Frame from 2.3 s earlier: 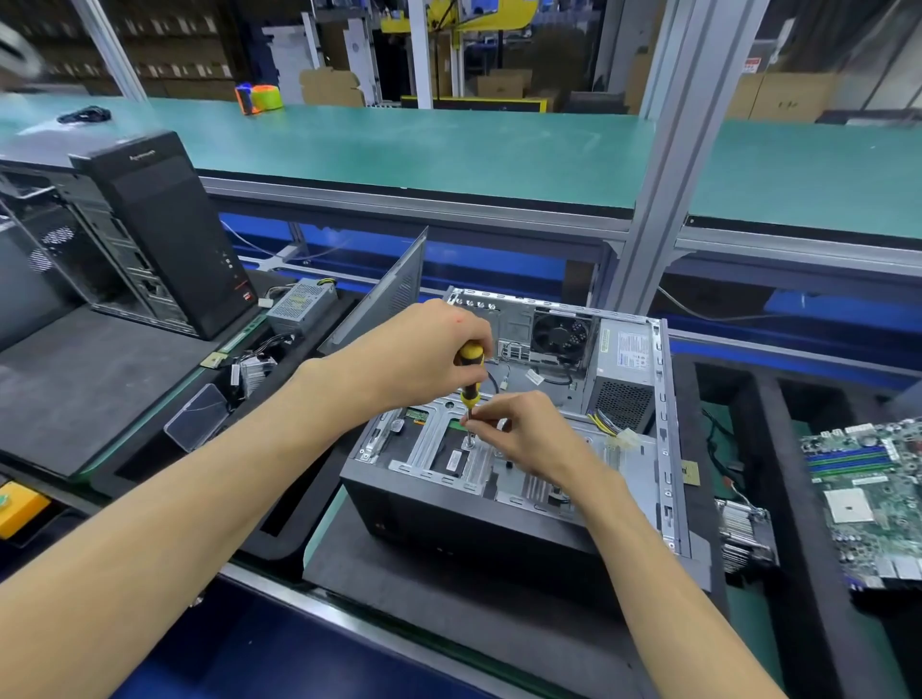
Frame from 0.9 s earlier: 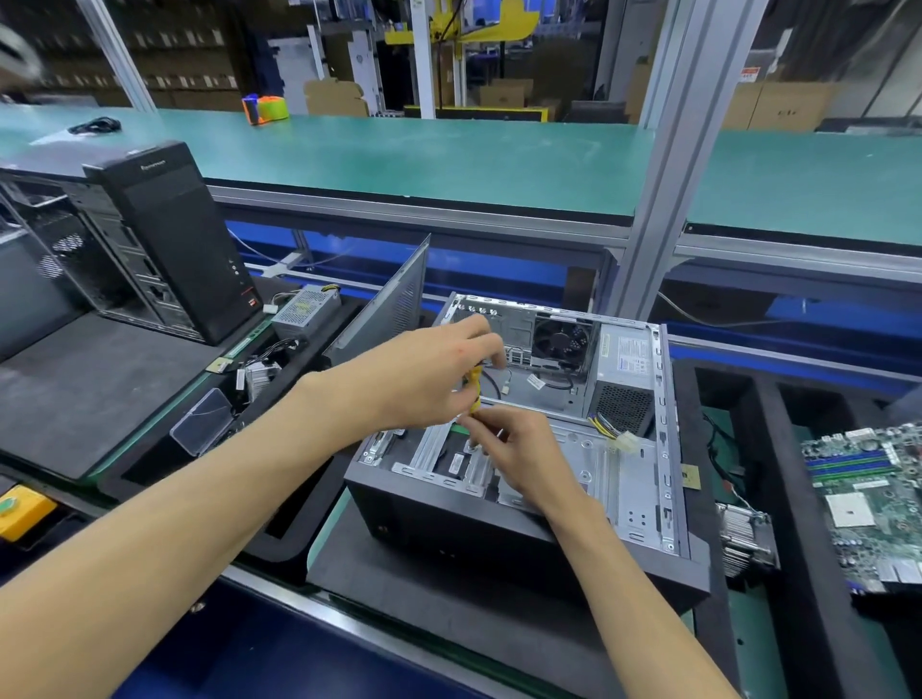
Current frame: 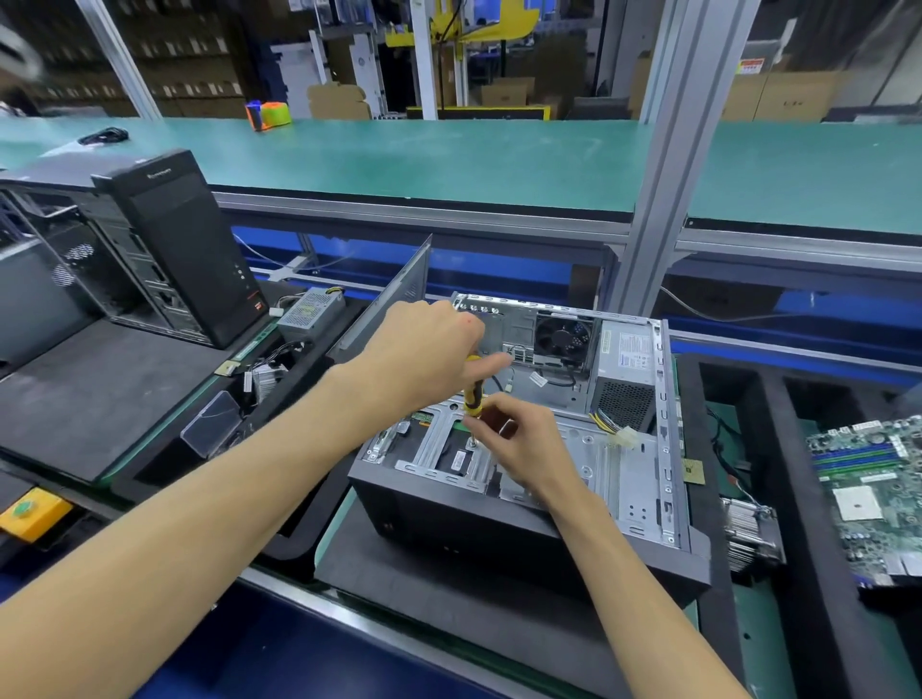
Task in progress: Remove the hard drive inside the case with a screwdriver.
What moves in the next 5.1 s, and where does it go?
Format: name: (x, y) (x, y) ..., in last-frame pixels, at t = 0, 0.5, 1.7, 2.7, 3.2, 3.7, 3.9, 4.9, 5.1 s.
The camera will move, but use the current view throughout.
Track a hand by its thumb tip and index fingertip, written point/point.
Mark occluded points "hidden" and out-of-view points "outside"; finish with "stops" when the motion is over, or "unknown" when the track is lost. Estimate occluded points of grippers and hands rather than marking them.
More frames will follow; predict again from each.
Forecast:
left hand: (510, 351)/(450, 355) (497, 364)/(467, 360) (501, 367)/(471, 361) (474, 366)/(496, 351) (494, 355)/(495, 338) (499, 354)/(473, 347) (469, 353)/(494, 350) (485, 372)/(507, 348) (483, 369)/(477, 363)

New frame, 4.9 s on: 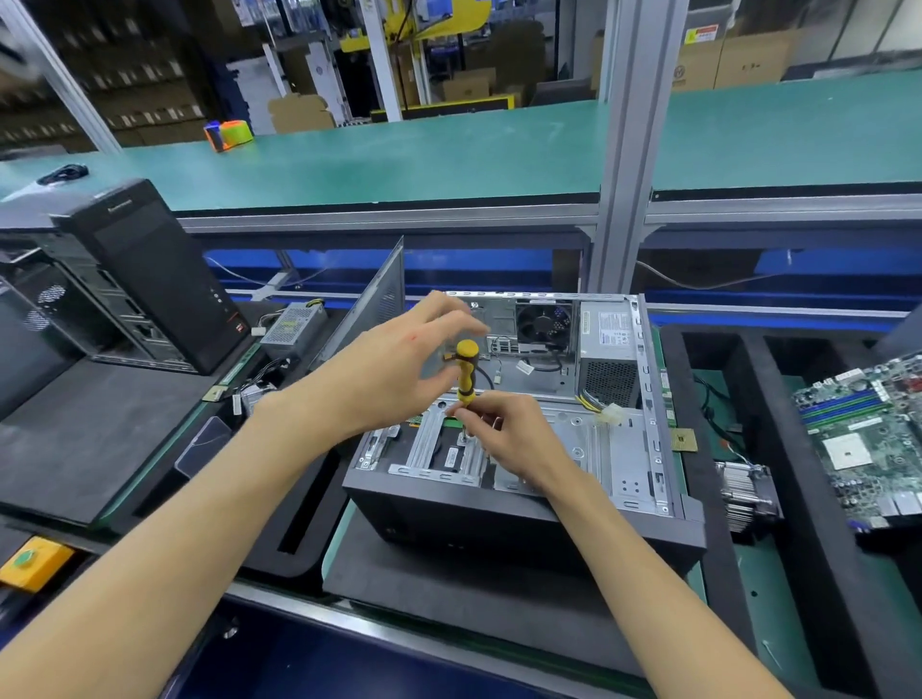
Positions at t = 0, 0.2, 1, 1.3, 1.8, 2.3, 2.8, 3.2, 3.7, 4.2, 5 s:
yellow and black screwdriver: (467, 380) (453, 385) (454, 391) (459, 384) (458, 383) (458, 378) (462, 381) (451, 389) (448, 388) (455, 387) (448, 371)
left hand: (462, 367)/(482, 341) (461, 364)/(454, 359) (477, 351)/(418, 374) (443, 362)/(473, 351) (461, 377)/(474, 353) (471, 376)/(480, 348) (467, 379)/(483, 356) (482, 349)/(433, 362) (489, 344)/(414, 362) (475, 340)/(414, 352) (459, 315)/(406, 333)
right hand: (457, 410)/(447, 413) (452, 415)/(443, 417) (452, 422)/(448, 422) (453, 415)/(449, 422) (451, 418)/(452, 430) (453, 408)/(450, 412) (451, 410)/(452, 423) (449, 416)/(447, 424) (483, 429)/(476, 419) (464, 432)/(464, 433) (463, 434)/(463, 434)

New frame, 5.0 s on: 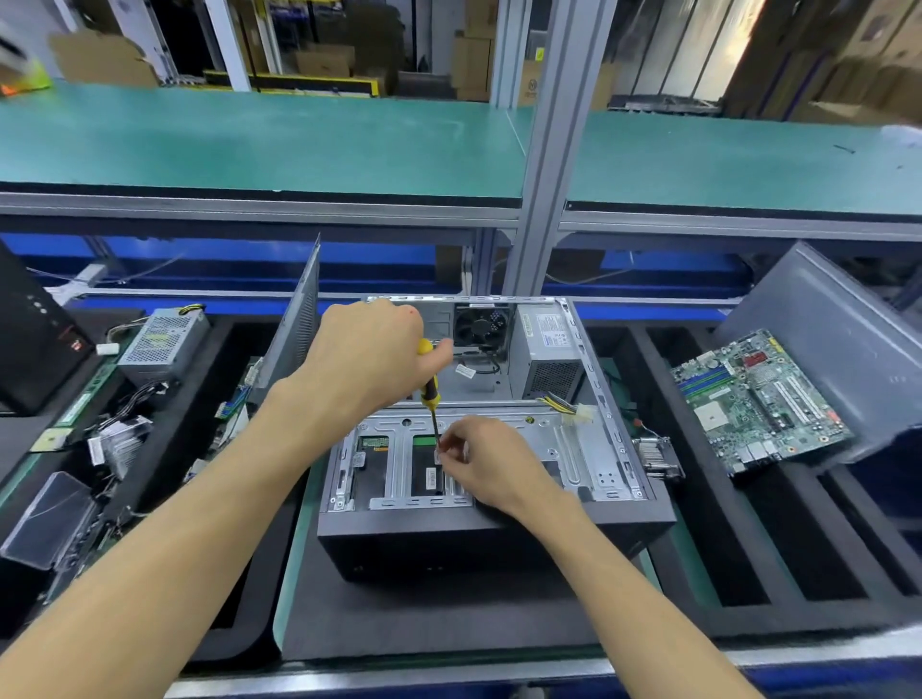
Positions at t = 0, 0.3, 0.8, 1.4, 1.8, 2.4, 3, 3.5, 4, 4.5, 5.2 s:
yellow and black screwdriver: (429, 389) (428, 382) (458, 368) (449, 365) (417, 362) (349, 384) (337, 403) (345, 411) (343, 414) (340, 412) (355, 403)
left hand: (449, 331)/(393, 354) (436, 323)/(383, 354) (468, 314)/(417, 344) (456, 314)/(407, 345) (423, 307)/(371, 341) (369, 348)/(350, 344) (348, 370)/(335, 373) (355, 370)/(331, 367) (371, 367)/(307, 399) (367, 361)/(304, 396) (366, 376)/(368, 353)
right hand: (441, 452)/(438, 452) (455, 451)/(457, 447) (499, 443)/(494, 437) (491, 446)/(485, 441) (452, 411)/(451, 401) (345, 424)/(351, 437) (339, 437)/(361, 457) (343, 442)/(341, 453) (340, 439)/(346, 454) (342, 441)/(345, 456) (345, 434)/(338, 448)

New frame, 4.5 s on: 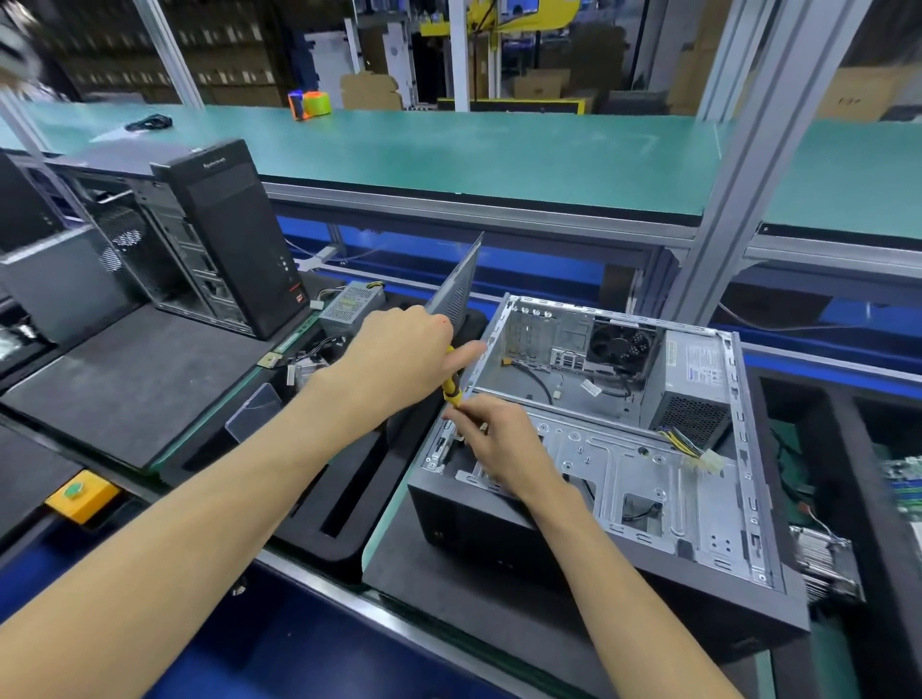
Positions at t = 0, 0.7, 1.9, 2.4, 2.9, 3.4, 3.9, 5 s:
yellow and black screwdriver: (449, 382) (463, 377) (459, 378) (464, 377) (469, 380) (470, 376) (472, 387) (488, 384)
left hand: (480, 341)/(421, 358) (475, 353)/(482, 334) (460, 352)/(475, 347) (470, 357)/(472, 344) (465, 360)/(499, 355) (465, 359)/(497, 348) (489, 369)/(484, 356) (477, 390)/(494, 342)
right hand: (447, 411)/(447, 424) (451, 405)/(443, 415) (450, 408)/(446, 418) (452, 409)/(447, 418) (451, 401)/(451, 417) (456, 399)/(448, 412) (455, 405)/(459, 420) (463, 431)/(471, 436)

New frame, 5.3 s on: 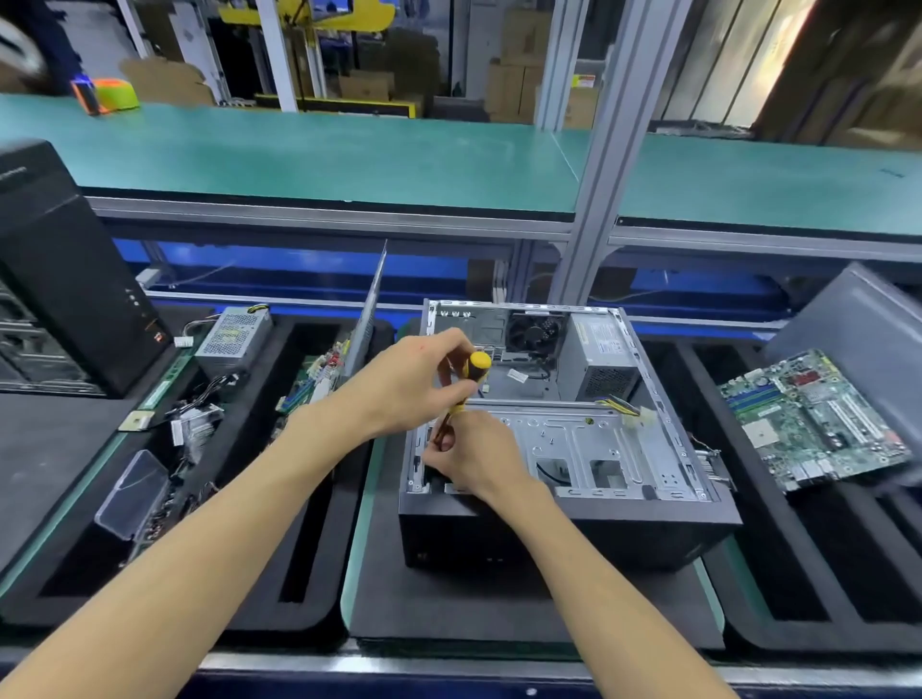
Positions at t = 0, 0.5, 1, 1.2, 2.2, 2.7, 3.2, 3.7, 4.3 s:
yellow and black screwdriver: (461, 393) (477, 369) (565, 340) (568, 343) (441, 357) (440, 358) (428, 356) (438, 362) (433, 365)
left hand: (476, 384)/(473, 366) (489, 354)/(482, 338) (571, 322)/(565, 311) (573, 323)/(569, 310) (447, 340)/(460, 314) (448, 339)/(459, 312) (452, 328)/(413, 324) (466, 333)/(411, 336) (456, 338)/(417, 335)
right hand: (436, 447)/(450, 454) (443, 441)/(460, 444) (563, 442)/(582, 443) (562, 444)/(574, 445) (438, 389)/(438, 397) (433, 386)/(433, 391) (421, 388)/(428, 405) (423, 388)/(433, 410) (425, 394)/(433, 411)

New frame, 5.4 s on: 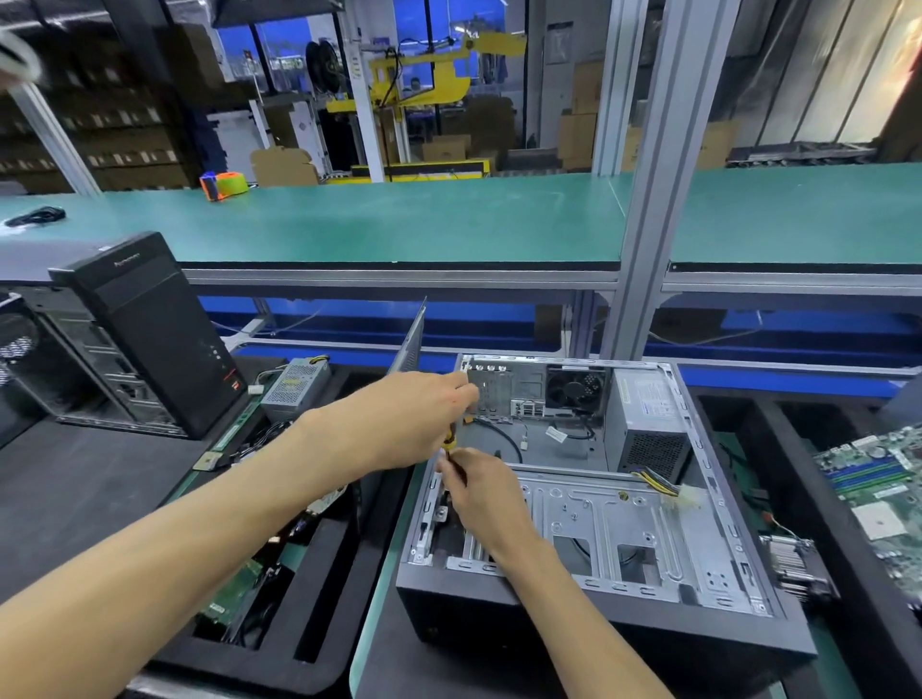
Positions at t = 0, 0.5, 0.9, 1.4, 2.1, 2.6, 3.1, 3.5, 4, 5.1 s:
left hand: (450, 416)/(470, 403) (456, 421)/(445, 391) (465, 394)/(415, 403) (461, 413)/(405, 406) (482, 407)/(428, 406) (464, 428)/(470, 416) (467, 438)/(500, 417) (456, 401)/(432, 395) (433, 428)/(483, 406) (446, 400)/(430, 404)

